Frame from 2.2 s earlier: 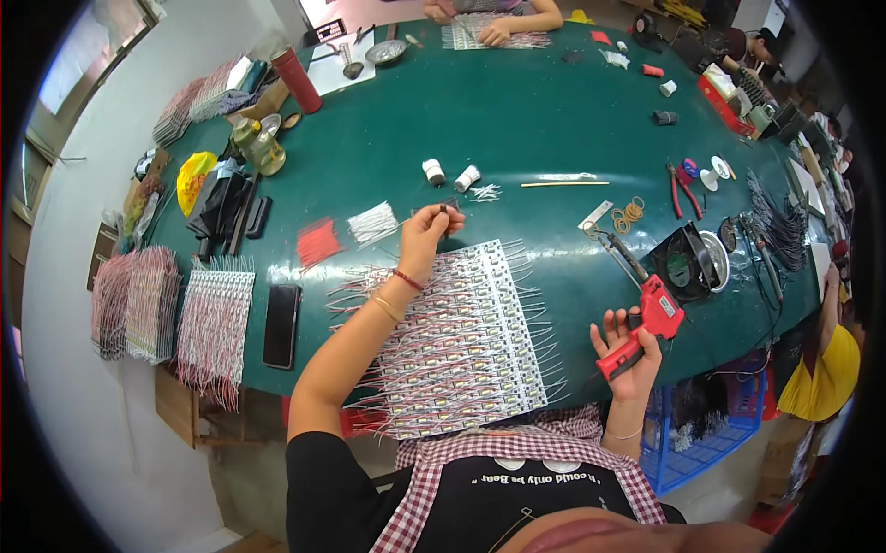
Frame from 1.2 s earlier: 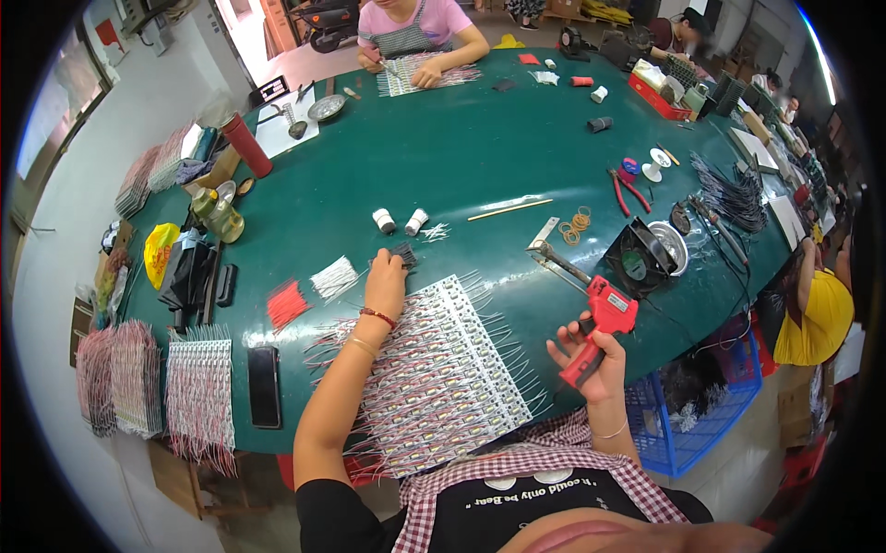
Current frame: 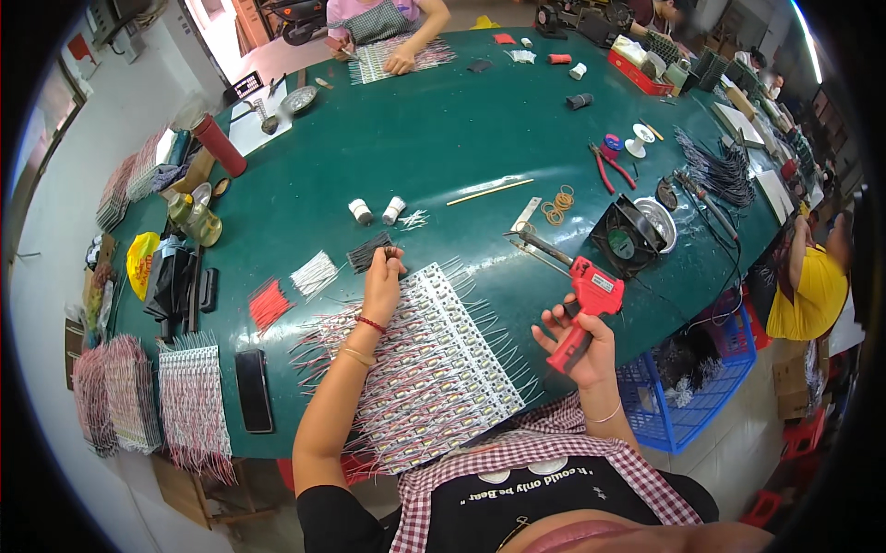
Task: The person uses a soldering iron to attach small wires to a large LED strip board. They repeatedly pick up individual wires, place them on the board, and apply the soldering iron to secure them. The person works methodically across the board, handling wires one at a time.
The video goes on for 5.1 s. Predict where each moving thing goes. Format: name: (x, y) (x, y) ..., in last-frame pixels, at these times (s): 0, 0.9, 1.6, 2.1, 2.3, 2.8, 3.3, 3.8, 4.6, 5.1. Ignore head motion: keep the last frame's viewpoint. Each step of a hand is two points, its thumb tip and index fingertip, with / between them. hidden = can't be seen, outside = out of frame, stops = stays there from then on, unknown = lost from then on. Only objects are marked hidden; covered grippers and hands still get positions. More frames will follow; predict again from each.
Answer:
red soldering gun: (590, 285) (565, 278) (496, 314) (489, 325) (489, 326) (490, 329) (493, 334) (484, 340) (508, 324) (499, 329)
small bunch of short black wires: (392, 253) (449, 286) (480, 346) (474, 354) (474, 355) (476, 359) (475, 360) (469, 367) (488, 356) (483, 365)
left hand: (394, 257)/(399, 256) (443, 295)/(454, 287) (474, 354)/(478, 349) (470, 360)/(473, 359) (468, 365)/(474, 357) (465, 371)/(473, 364) (467, 372)/(472, 362) (463, 379)/(469, 368) (478, 369)/(480, 365) (484, 366)/(482, 367)
right hand: (583, 316)/(573, 301) (552, 312)/(543, 290) (483, 352)/(484, 333) (478, 363)/(475, 341) (476, 364)/(473, 342) (477, 372)/(474, 346) (474, 377)/(472, 350) (472, 380)/(468, 368) (495, 369)/(484, 343) (491, 370)/(503, 332)

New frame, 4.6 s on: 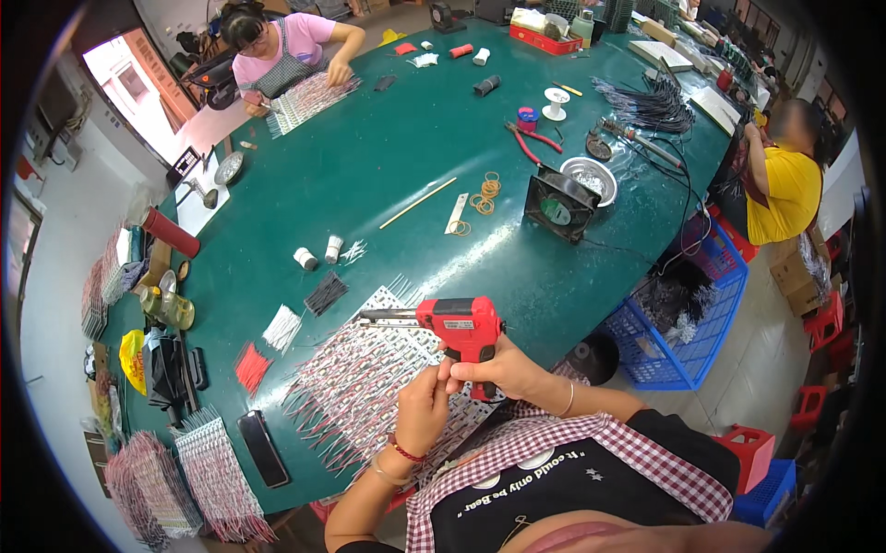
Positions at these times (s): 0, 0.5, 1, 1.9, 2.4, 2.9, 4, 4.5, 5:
red soldering gun: (455, 325) (448, 332) (445, 334) (450, 335) (450, 342) (454, 343) (501, 283) (447, 286) (440, 297)
small bunch of short black wires: (448, 359) (445, 370) (446, 372) (449, 365) (450, 373) (452, 373) (401, 356) (366, 302) (365, 302)
left hand: (445, 374)/(447, 370) (449, 370)/(448, 371) (449, 373)/(446, 374) (444, 374)/(444, 368) (449, 380)/(450, 375) (450, 378)/(449, 370) (394, 363)/(394, 356) (359, 317)/(369, 305) (360, 319)/(370, 304)
right hand: (454, 371)/(440, 349) (452, 373)/(453, 334) (450, 377)/(452, 334) (456, 371)/(454, 333) (462, 376)/(454, 337) (457, 372)/(455, 346) (495, 319)/(484, 299) (447, 315)/(447, 309) (437, 323)/(448, 325)

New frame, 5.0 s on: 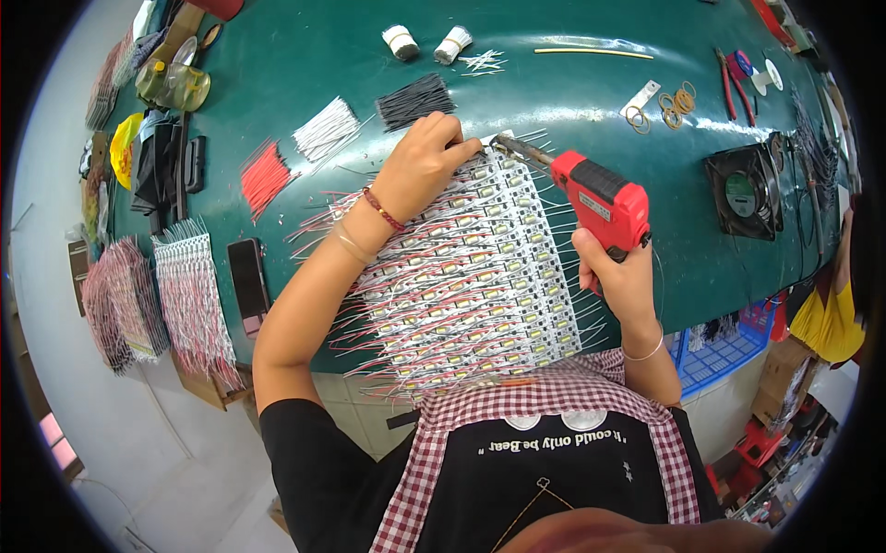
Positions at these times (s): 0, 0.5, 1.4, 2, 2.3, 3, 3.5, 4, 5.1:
red soldering gun: (592, 198) (593, 200) (596, 196) (621, 197) (632, 205) (609, 219) (602, 224) (614, 221) (631, 242)
small bunch of short black wires: (472, 138) (475, 140) (476, 140) (476, 141) (465, 134) (483, 155) (484, 155) (483, 154) (488, 169)
left hand: (453, 157)/(479, 146) (457, 157)/(481, 146) (459, 158)/(481, 147) (456, 157)/(479, 146) (450, 152)/(470, 142) (467, 173)/(488, 163) (468, 170)/(487, 163) (468, 171)/(487, 163) (470, 186)/(493, 178)
right hand: (575, 232)/(579, 237) (574, 238)/(578, 238) (580, 228)/(583, 240) (601, 234)/(598, 215) (608, 240)/(604, 222) (587, 254)/(588, 257) (581, 258)/(586, 258) (593, 258)/(591, 242) (607, 277)/(604, 254)

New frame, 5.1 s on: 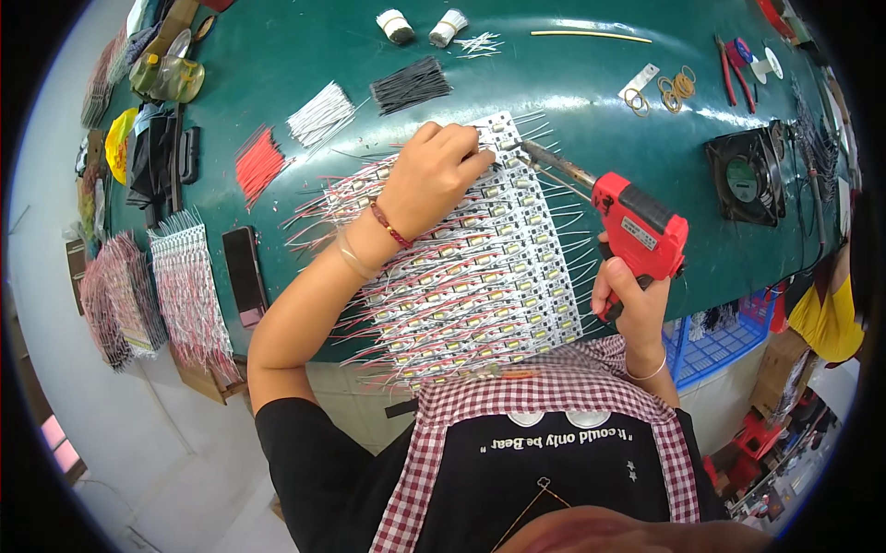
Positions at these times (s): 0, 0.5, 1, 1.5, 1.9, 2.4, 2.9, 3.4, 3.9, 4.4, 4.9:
red soldering gun: (631, 223) (613, 229) (620, 228) (622, 229) (606, 232) (617, 229) (643, 243) (619, 253) (628, 248) (595, 253) (565, 275)
small bunch of short black wires: (485, 149) (489, 156) (491, 155) (491, 155) (492, 157) (493, 156) (488, 166) (494, 174) (490, 170) (537, 276) (533, 300)
left hand: (467, 167)/(490, 158) (471, 174)/(495, 162) (477, 175)/(494, 162) (479, 175)/(494, 162) (479, 177)/(495, 161) (479, 177)/(494, 161) (477, 185)/(496, 173) (483, 193)/(502, 181) (482, 186)/(493, 182) (549, 288)/(546, 279) (545, 305)/(537, 301)
right hand: (608, 257)/(604, 235) (590, 265)/(592, 266) (598, 264)/(596, 245) (598, 266)/(595, 248) (587, 267)/(586, 252) (598, 264)/(595, 242) (614, 277)/(613, 278) (599, 285)/(597, 273) (606, 282)/(606, 270) (561, 310)/(589, 257) (564, 322)/(582, 273)

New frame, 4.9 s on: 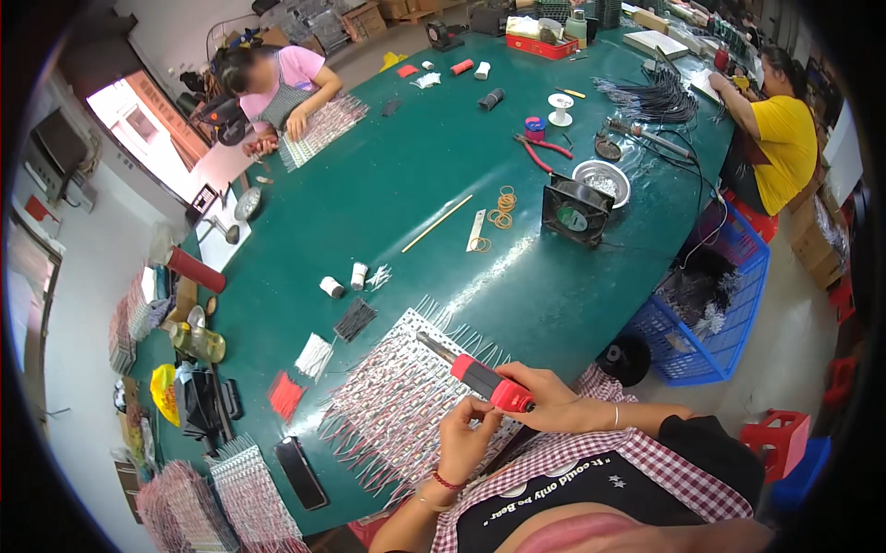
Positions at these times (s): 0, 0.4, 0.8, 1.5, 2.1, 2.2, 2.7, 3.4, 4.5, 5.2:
red soldering gun: (483, 382) (474, 401) (476, 405) (514, 386) (554, 334) (551, 330) (546, 328) (526, 346) (594, 308) (539, 341)
small bunch of short black wires: (489, 411) (480, 427) (483, 436) (513, 423) (539, 394) (538, 392) (535, 381) (510, 401) (441, 376) (431, 352)
left hand: (498, 409)/(493, 410) (493, 420)/(487, 410) (498, 425)/(493, 414) (524, 420)/(515, 421) (550, 391)/(543, 390) (552, 388)/(545, 388) (546, 376)/(540, 377) (522, 399)/(515, 398) (443, 386)/(445, 380) (427, 367)/(435, 355)
right hand: (506, 410)/(492, 374) (510, 423)/(483, 392) (515, 425)/(485, 397) (531, 415)/(518, 384) (563, 374)/(555, 370) (563, 371)/(551, 362) (568, 362)/(548, 326) (534, 387)/(524, 365) (576, 345)/(571, 322) (537, 372)/(541, 371)

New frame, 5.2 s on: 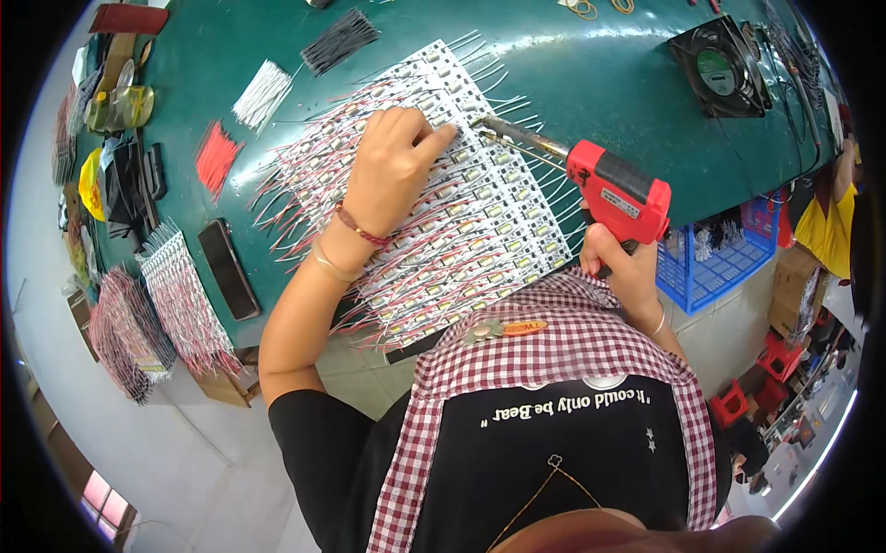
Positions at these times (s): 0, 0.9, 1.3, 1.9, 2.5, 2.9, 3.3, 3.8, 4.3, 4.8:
red soldering gun: (609, 188) (592, 169) (582, 169) (592, 166) (674, 172) (732, 170) (721, 164) (716, 173) (630, 204) (608, 196)
small bunch of short black wires: (446, 127) (434, 104) (437, 106) (439, 106) (427, 114) (423, 108) (391, 120) (382, 151) (450, 136) (450, 119)
left hand: (430, 148)/(450, 133) (419, 122)/(442, 111) (422, 125)/(445, 112) (425, 125)/(446, 112) (423, 132)/(434, 122) (416, 127)/(429, 117) (387, 136)/(399, 129) (380, 165)/(390, 159) (438, 152)/(459, 142) (435, 139)/(458, 129)
right hand: (589, 227)/(591, 227) (570, 209)/(573, 206) (558, 210)/(564, 207) (568, 204)/(573, 206) (654, 196)/(645, 170) (710, 193)/(701, 166) (701, 190)/(692, 164) (701, 199)/(687, 167) (609, 239)/(602, 215) (588, 233)/(582, 214)

